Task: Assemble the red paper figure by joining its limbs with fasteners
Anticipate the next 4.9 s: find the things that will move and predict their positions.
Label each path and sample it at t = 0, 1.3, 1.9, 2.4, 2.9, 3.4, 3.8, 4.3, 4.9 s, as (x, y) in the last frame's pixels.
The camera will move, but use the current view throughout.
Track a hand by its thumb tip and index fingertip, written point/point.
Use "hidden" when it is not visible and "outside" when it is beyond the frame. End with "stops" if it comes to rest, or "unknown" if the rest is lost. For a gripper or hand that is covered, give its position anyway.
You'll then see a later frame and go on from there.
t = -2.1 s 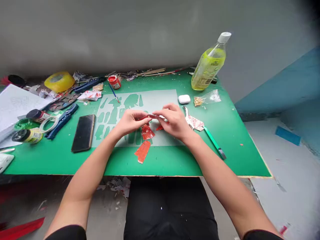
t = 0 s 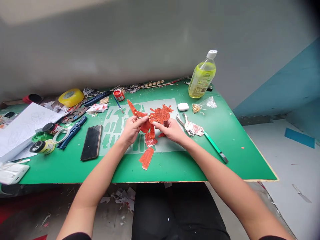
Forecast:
red paper figure: (154, 117) (140, 113) (137, 110) (139, 111) (138, 112) (139, 113) (137, 110) (135, 112) (133, 113)
red paper limb piece: (162, 135) (162, 133) (157, 119) (160, 121) (155, 123) (154, 123) (153, 121) stops
small clear bag of brass fasteners: (203, 105) (203, 105) (203, 105) (203, 105) (203, 105) (203, 105) (203, 105) (203, 105) (197, 108)
left hand: (148, 116)/(147, 116) (147, 118)/(144, 116) (145, 116)/(141, 114) (149, 118)/(149, 115) (150, 118)/(147, 114) (151, 120)/(146, 113) (149, 118)/(144, 113) (146, 119)/(139, 112) (146, 117)/(141, 114)
right hand: (153, 123)/(152, 124) (167, 133)/(160, 127) (159, 122)/(160, 123) (154, 121)/(157, 124) (151, 124)/(152, 131) (152, 124)/(152, 131) (152, 123)/(153, 131) (217, 99)/(214, 99) (199, 109)/(196, 103)

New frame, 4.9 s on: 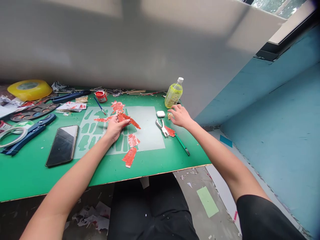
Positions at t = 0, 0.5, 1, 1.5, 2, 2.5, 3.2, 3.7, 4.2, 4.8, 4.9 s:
small clear bag of brass fasteners: (170, 115) (170, 113) (170, 116) (170, 116) (169, 109) stops
right hand: (172, 116)/(170, 111) (169, 110)/(167, 110) (171, 113)/(170, 110) (168, 115)/(167, 113) (170, 108)/(170, 108) (173, 111)/(172, 110) (171, 118)/(170, 118) (168, 117)/(170, 119) (173, 121)/(176, 123) (135, 124)/(135, 123) (135, 124)/(135, 122)

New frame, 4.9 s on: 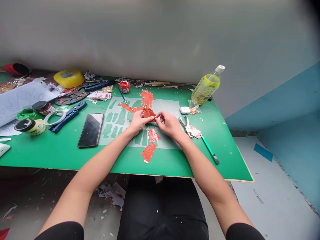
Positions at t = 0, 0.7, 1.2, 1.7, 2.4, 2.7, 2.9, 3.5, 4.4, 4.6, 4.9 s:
red paper limb piece: (157, 119) (158, 123) (159, 124) (159, 124) (162, 117) (163, 114) (161, 112) hidden hidden hidden hidden
left hand: (157, 118)/(152, 114) (156, 118)/(152, 114) (156, 118)/(152, 115) (157, 118)/(154, 115) (157, 117)/(154, 111) (155, 115)/(147, 124) (153, 111)/(149, 127) (157, 113)/(156, 117) (155, 113)/(154, 116) stops
right hand: (156, 120)/(156, 117) (158, 117)/(157, 117) (156, 120)/(157, 120) (154, 120)/(157, 118) (157, 116)/(158, 117) (163, 113)/(161, 115) (163, 113)/(162, 116) (159, 116)/(156, 120) (158, 118)/(153, 118) stops

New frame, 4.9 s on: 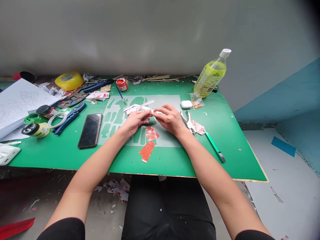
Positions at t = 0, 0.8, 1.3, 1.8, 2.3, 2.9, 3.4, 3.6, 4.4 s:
red paper figure: (138, 107) (140, 108) (141, 108) (142, 107) (142, 109) (141, 108) (141, 106) (142, 107) (146, 103)
left hand: (151, 110)/(152, 113) (155, 111)/(154, 115) (155, 111)/(156, 114) (154, 113)/(155, 113) (155, 114)/(153, 113) (153, 112)/(151, 111) (153, 111)/(146, 107) (154, 111)/(148, 107) (154, 112)/(146, 109)
right hand: (155, 115)/(150, 115) (154, 111)/(156, 114) (155, 111)/(155, 111) (153, 113)/(155, 112) (155, 112)/(155, 111) (154, 112)/(154, 110) (152, 112)/(155, 112) (153, 113)/(156, 111) (153, 113)/(159, 109)

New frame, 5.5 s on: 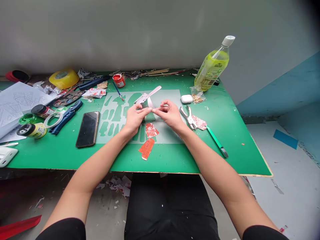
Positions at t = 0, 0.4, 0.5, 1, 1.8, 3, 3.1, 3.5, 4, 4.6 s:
red paper figure: (146, 98) (144, 102) (144, 102) (144, 102) (143, 103) (146, 104) (149, 102) (156, 101) (145, 104) (156, 104)
red paper limb piece: (163, 107) (157, 113) (157, 113) (159, 112) (155, 112) (161, 105) (174, 95) (181, 91) (170, 113) (169, 124)
left hand: (153, 108)/(142, 109) (153, 109)/(147, 108) (153, 109)/(148, 108) (151, 115)/(154, 109) (151, 113)/(154, 114) (145, 107)/(144, 98) (139, 102)/(129, 88) (148, 105)/(147, 98) (145, 105)/(140, 101) (156, 112)/(155, 110)
right hand: (151, 110)/(161, 106) (154, 111)/(157, 108) (155, 111)/(156, 107) (160, 109)/(156, 108) (154, 113)/(155, 111) (157, 104)/(155, 103) (164, 96)/(163, 97) (174, 88)/(173, 92) (164, 98)/(165, 96) (160, 99)/(157, 101)

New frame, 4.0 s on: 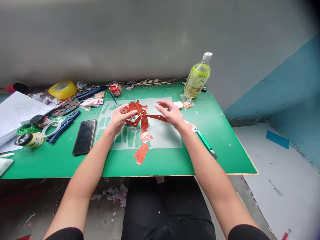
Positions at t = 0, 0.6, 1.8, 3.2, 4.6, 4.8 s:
red paper figure: (139, 112) (149, 111) (145, 104) (145, 111) (148, 106) (148, 110)
red paper limb piece: (162, 119) (162, 129) (153, 125) (149, 126) (140, 121) (148, 126)
left hand: (139, 112)/(135, 109) (149, 118)/(148, 116) (138, 107)/(136, 106) (135, 108)/(132, 117) (135, 108)/(139, 123) (142, 123)/(143, 124)
right hand: (155, 106)/(157, 104) (152, 107)/(150, 108) (148, 111)/(149, 112) (150, 118)/(149, 116) (155, 110)/(154, 106) (155, 107)/(154, 105)

